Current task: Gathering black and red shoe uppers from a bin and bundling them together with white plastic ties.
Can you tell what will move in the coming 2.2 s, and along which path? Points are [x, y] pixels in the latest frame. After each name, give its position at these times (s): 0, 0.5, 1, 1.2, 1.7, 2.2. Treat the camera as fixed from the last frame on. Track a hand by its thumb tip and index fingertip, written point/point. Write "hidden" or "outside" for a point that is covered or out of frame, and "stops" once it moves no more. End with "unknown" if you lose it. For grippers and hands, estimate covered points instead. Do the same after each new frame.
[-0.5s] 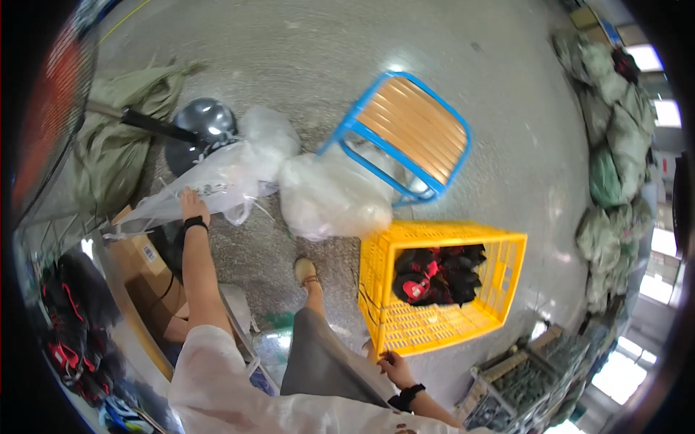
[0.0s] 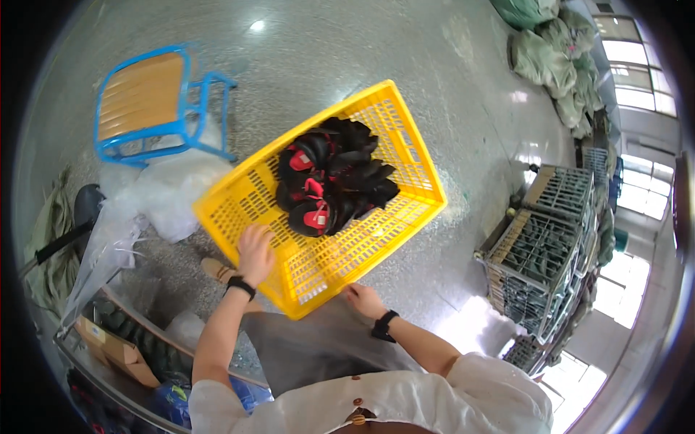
bundle of black and red shoe uppers: [331, 177] [326, 177] [346, 185] [389, 222] hidden outside
yellow plastic crate: [324, 202] [330, 189] stops
left hand: [271, 252]/[270, 234] [297, 190]/[302, 167] [319, 212]/[311, 203] [337, 258]/[335, 235] unknown
right hand: [349, 293]/[344, 290] [404, 338]/[400, 338] [395, 306]/[390, 308] [416, 267]/[410, 265] [318, 286]/[304, 282] [179, 426]/[177, 423]

